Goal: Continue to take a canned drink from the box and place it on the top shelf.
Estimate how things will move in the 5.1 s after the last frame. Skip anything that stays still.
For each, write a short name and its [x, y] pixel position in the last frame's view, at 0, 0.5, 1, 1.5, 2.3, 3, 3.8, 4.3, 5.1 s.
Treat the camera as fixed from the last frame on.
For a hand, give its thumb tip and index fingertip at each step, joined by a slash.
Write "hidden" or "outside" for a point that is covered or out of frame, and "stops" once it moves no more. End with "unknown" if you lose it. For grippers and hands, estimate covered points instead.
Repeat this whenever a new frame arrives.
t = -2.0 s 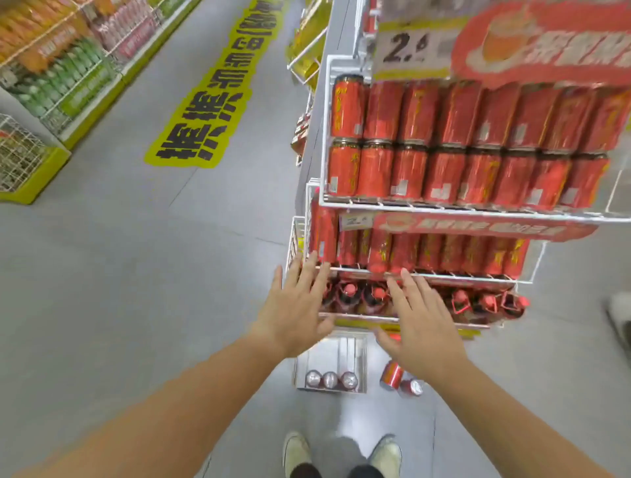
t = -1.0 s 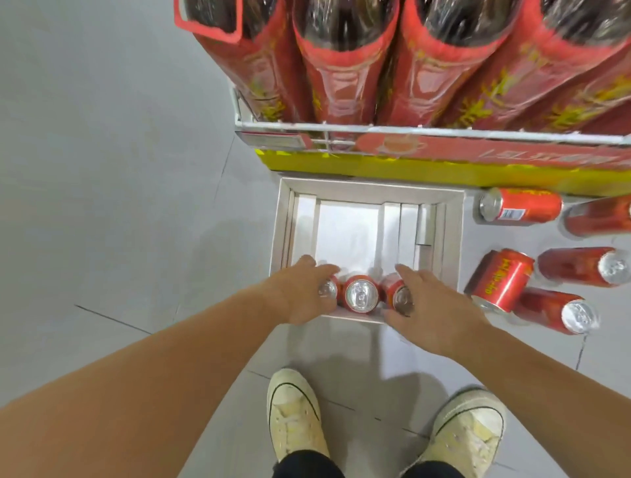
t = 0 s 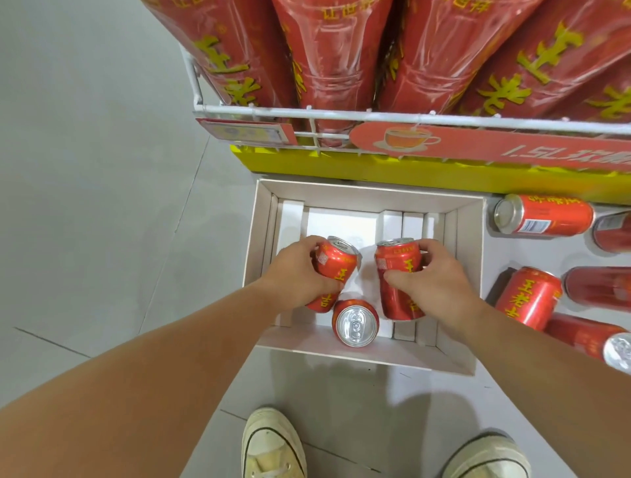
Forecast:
red drink can: [331, 273] [329, 234] hidden hidden hidden hidden hidden hidden hidden
red drink can: [399, 279] [443, 260] hidden hidden hidden hidden hidden hidden hidden
left hand: [344, 288]/[331, 243] [343, 235]/[332, 209] unknown
right hand: [383, 272]/[404, 244] [423, 241]/[455, 204] unknown

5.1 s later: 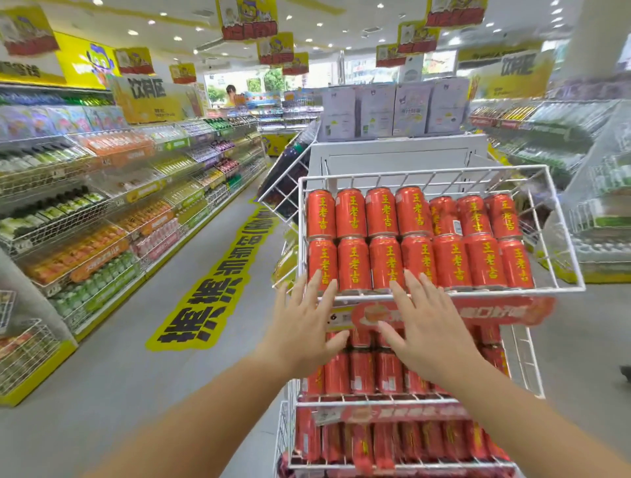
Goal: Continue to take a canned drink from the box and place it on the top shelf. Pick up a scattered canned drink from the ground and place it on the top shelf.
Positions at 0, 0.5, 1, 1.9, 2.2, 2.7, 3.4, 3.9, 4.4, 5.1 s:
red drink can: outside outside outside outside outside outside outside [388, 456] [414, 324] [455, 194]
red drink can: outside outside outside outside outside outside outside [444, 455] [475, 309] [499, 198]
left hand: [349, 330]/[333, 279] [354, 465]/[339, 401] outside outside outside outside outside [405, 446]/[388, 428] [446, 310]/[409, 292] [468, 182]/[433, 181]
right hand: [381, 322]/[395, 287] [391, 465]/[405, 420] outside outside outside outside outside outside/[448, 437] [453, 335]/[490, 291] [485, 209]/[503, 190]

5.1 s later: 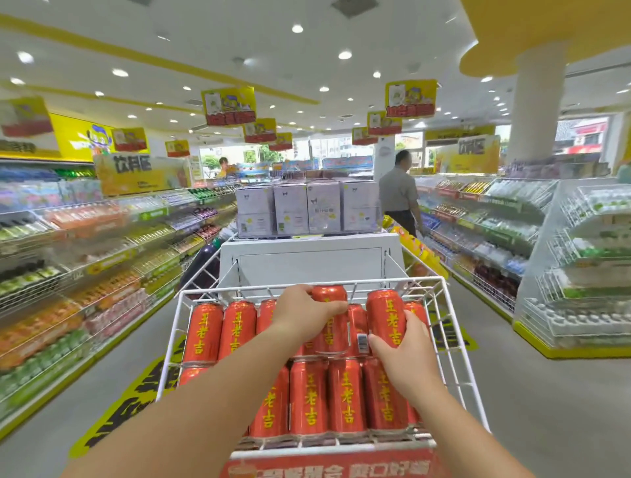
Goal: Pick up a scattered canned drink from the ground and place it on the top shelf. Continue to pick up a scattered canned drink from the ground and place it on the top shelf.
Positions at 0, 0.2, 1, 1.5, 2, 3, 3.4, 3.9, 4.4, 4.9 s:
red drink can: [330, 320] [338, 324] stops
red drink can: [386, 319] [380, 316] [373, 322] [373, 322] [372, 324] [372, 324] hidden hidden hidden hidden
left hand: [348, 304]/[322, 297] [358, 308]/[330, 300] [348, 304]/[326, 297] [345, 311]/[328, 308] [341, 337]/[325, 306] outside outside outside outside outside
right hand: [370, 334]/[393, 309] [365, 329]/[386, 308] [364, 329]/[390, 312] [367, 330]/[392, 311] [366, 333]/[396, 311] outside outside outside outside outside

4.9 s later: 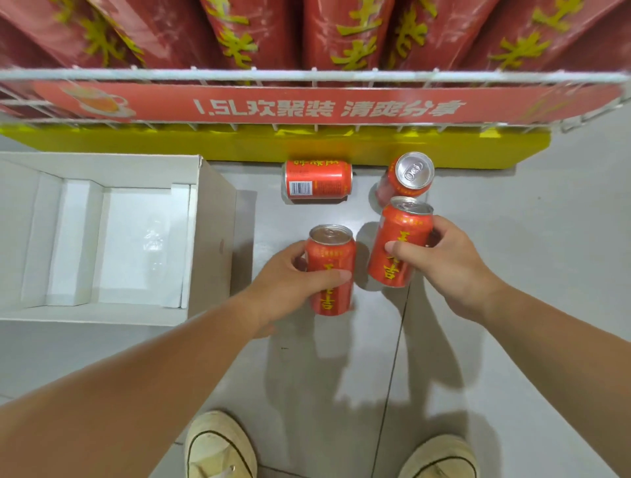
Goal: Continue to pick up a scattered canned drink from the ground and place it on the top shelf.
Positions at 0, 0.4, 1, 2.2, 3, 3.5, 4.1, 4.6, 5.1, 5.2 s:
red drink can: [330, 269] [277, 220] hidden hidden hidden hidden hidden hidden hidden hidden
left hand: [350, 279]/[338, 252] [319, 185]/[319, 185] unknown
right hand: [386, 248]/[397, 226] [552, 162]/[505, 154] unknown

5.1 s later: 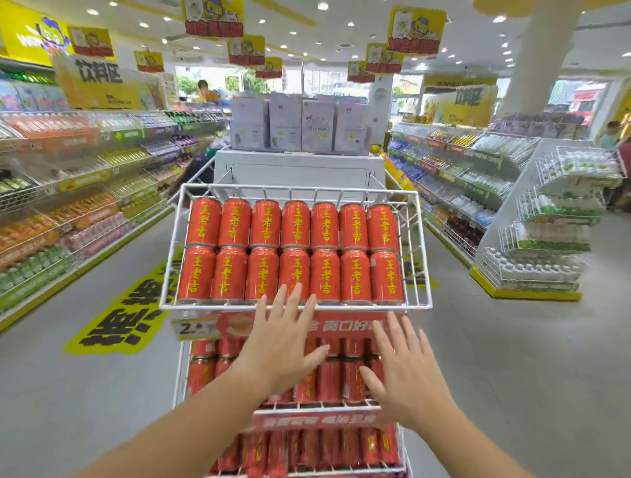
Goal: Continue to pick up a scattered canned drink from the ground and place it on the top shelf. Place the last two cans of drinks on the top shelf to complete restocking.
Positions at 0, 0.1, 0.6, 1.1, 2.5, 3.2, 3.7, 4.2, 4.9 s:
red drink can: hidden hidden outside outside outside outside [263, 370] [203, 265] [201, 265]
red drink can: hidden hidden outside outside outside outside [341, 395] [286, 270] [244, 265]
left hand: [329, 342]/[313, 293] [323, 377]/[307, 324] outside/[304, 466] outside outside outside [281, 383]/[265, 370] [225, 267]/[212, 269] [220, 265]/[210, 268]
right hand: [364, 370]/[380, 332] [359, 396]/[376, 355] outside outside outside outside [326, 389]/[334, 377] [270, 258]/[290, 254] [230, 250]/[267, 244]

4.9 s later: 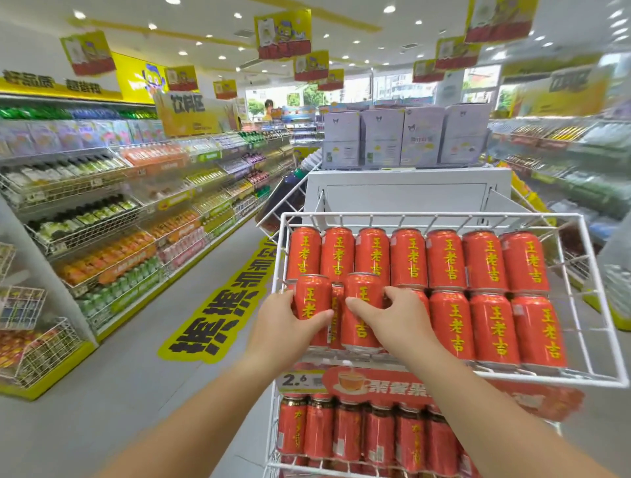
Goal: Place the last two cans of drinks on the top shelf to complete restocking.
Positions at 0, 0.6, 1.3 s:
red drink can: [362, 311] [353, 321] [349, 320]
left hand: [334, 311]/[321, 313] [320, 308]/[310, 322] [309, 327]/[292, 305]
right hand: [348, 295]/[380, 282] [341, 305]/[372, 282] [346, 331]/[381, 289]

